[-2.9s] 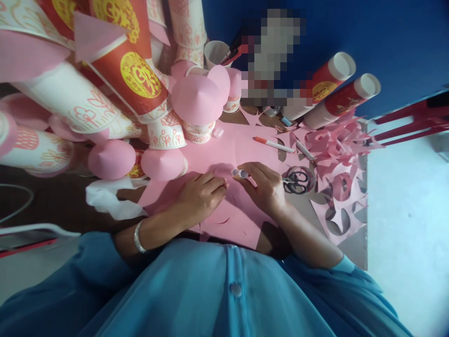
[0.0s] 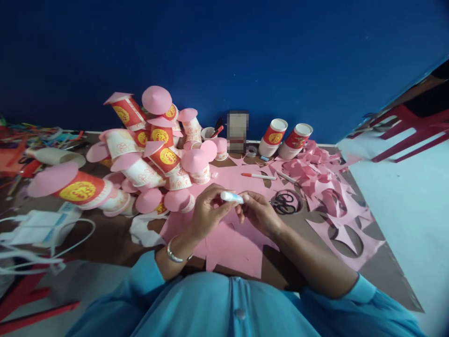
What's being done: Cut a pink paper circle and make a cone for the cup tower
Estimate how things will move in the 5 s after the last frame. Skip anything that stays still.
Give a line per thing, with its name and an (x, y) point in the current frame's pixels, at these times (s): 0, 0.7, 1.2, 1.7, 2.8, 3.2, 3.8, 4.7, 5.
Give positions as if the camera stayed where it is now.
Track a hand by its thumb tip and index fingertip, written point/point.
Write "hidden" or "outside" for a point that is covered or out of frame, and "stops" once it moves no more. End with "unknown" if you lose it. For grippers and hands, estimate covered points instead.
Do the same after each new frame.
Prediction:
white and blue glue stick: (232, 198) (226, 192) (227, 190) (246, 178) (249, 177) (243, 184) (248, 178) (257, 173) (257, 173)
clear glue stick cap: (215, 174) (215, 174) (215, 174) hidden (227, 180) (230, 186) (240, 178) hidden hidden
right hand: (246, 193)/(238, 201) (239, 201)/(239, 194) (238, 200)/(240, 193) (251, 183)/(251, 182) (256, 180)/(254, 180) (251, 185)/(248, 184) (254, 183)/(252, 179) (249, 151)/(242, 133) (244, 154)/(240, 135)

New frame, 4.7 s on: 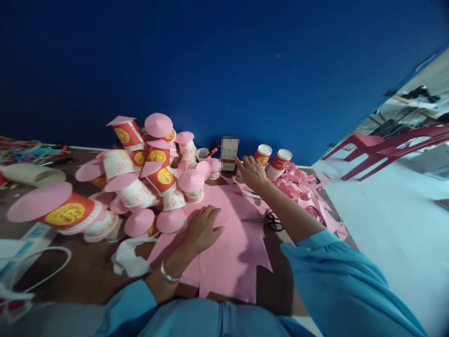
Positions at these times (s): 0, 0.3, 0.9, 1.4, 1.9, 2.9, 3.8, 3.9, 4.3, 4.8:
left hand: (219, 225)/(220, 212) (218, 224)/(221, 213) (214, 220)/(218, 209) (220, 234)/(218, 215) (223, 221)/(221, 216) (226, 225)/(223, 230) (228, 229)/(228, 229) (229, 231)/(228, 228) (234, 234)/(232, 227) (231, 230)/(232, 225)
right hand: (241, 171)/(235, 156) (236, 174)/(233, 157) (235, 227)/(235, 215) (228, 239)/(229, 218) (234, 226)/(234, 225) (228, 222)/(233, 223) (230, 220)/(235, 208) stops

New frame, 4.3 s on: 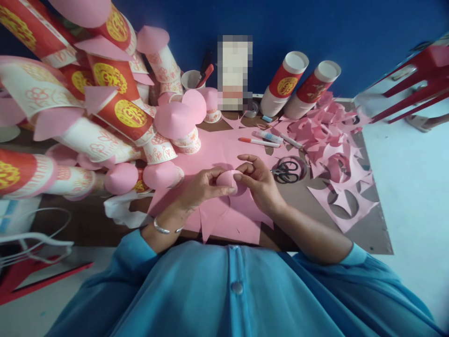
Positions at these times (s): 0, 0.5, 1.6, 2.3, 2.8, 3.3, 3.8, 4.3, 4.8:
left hand: (237, 190)/(235, 180) (234, 185)/(235, 178) (232, 189)/(228, 187) (234, 190)/(229, 188) (227, 177)/(225, 176) (227, 176)/(223, 177) (230, 181)/(223, 181) (230, 182)/(224, 182) (228, 178)/(224, 179)
right hand: (234, 174)/(240, 158) (235, 175)/(240, 159) (233, 175)/(232, 178) (233, 177)/(237, 185) (242, 169)/(244, 181) (234, 184)/(233, 182) (231, 190)/(230, 187) (230, 192)/(228, 186) (235, 187)/(234, 185)

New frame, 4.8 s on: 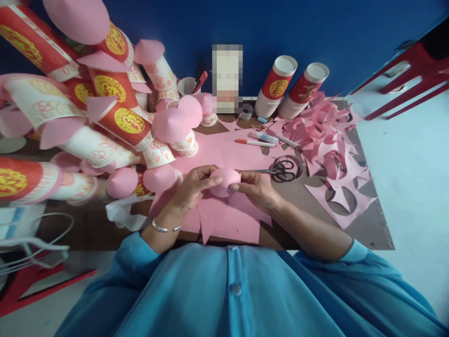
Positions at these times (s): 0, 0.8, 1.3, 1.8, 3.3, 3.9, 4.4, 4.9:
pink paper circle (cone): (225, 183) (224, 179) (224, 180) (225, 175) (225, 178) (225, 177) (223, 176) (222, 174)
left hand: (224, 178)/(221, 180) (222, 176)/(217, 178) (217, 168)/(216, 175) (220, 171)/(221, 173) (222, 174)/(219, 177) (220, 172)/(218, 175) (219, 171)/(217, 174) (218, 169)/(215, 173)
right hand: (231, 187)/(230, 186) (238, 174)/(239, 179) (238, 172)/(239, 179) (235, 178)/(235, 182) (235, 177)/(237, 178) (241, 169)/(243, 180) (236, 175)/(237, 180) (240, 168)/(240, 180)

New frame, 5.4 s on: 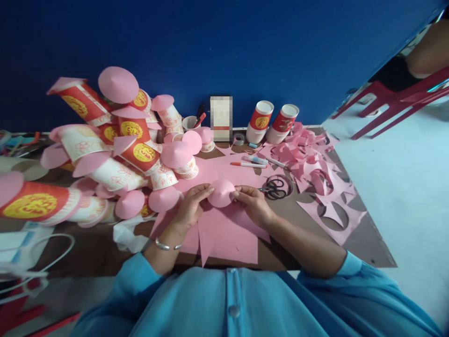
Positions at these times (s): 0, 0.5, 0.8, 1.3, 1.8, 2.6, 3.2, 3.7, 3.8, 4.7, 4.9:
pink paper circle (cone): (222, 193) (223, 194) (224, 195) (224, 198) (222, 193) (224, 194) (217, 191) (210, 206) (208, 208) (192, 227) (180, 234)
left hand: (216, 187)/(214, 192) (216, 189)/(214, 193) (218, 190)/(217, 194) (220, 192)/(218, 196) (215, 188)/(215, 192) (222, 198)/(225, 196) (209, 192)/(208, 195) (205, 211)/(205, 207) (201, 215)/(200, 211) (180, 243)/(181, 240) (170, 249)/(171, 243)
right hand: (233, 192)/(234, 199) (229, 199)/(230, 199) (227, 200)/(229, 201) (226, 204)/(227, 202) (231, 196)/(232, 198) (228, 201)/(229, 200) (234, 190)/(232, 195) (218, 210)/(226, 210) (220, 215)/(222, 209) (210, 227)/(206, 220) (211, 215)/(216, 214)

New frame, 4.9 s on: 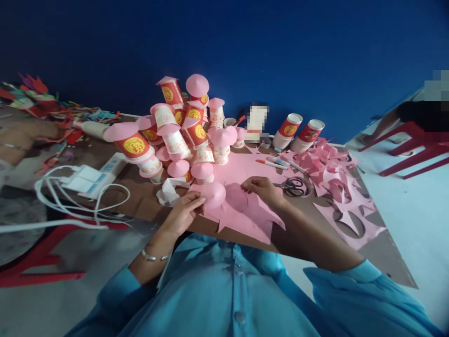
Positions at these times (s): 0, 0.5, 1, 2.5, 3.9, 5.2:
pink paper circle (cone): (213, 195) (219, 197) (221, 197) (193, 194) (196, 193) hidden
left hand: (207, 199)/(205, 200) (213, 200)/(210, 201) (213, 199)/(210, 200) (188, 195)/(184, 192) (244, 200)/(249, 185) (282, 161)/(289, 146)
right hand: (240, 186)/(242, 189) (225, 195)/(233, 197) (233, 188)/(231, 193) (236, 190)/(232, 188) (262, 183)/(260, 181) (292, 118)/(293, 105)

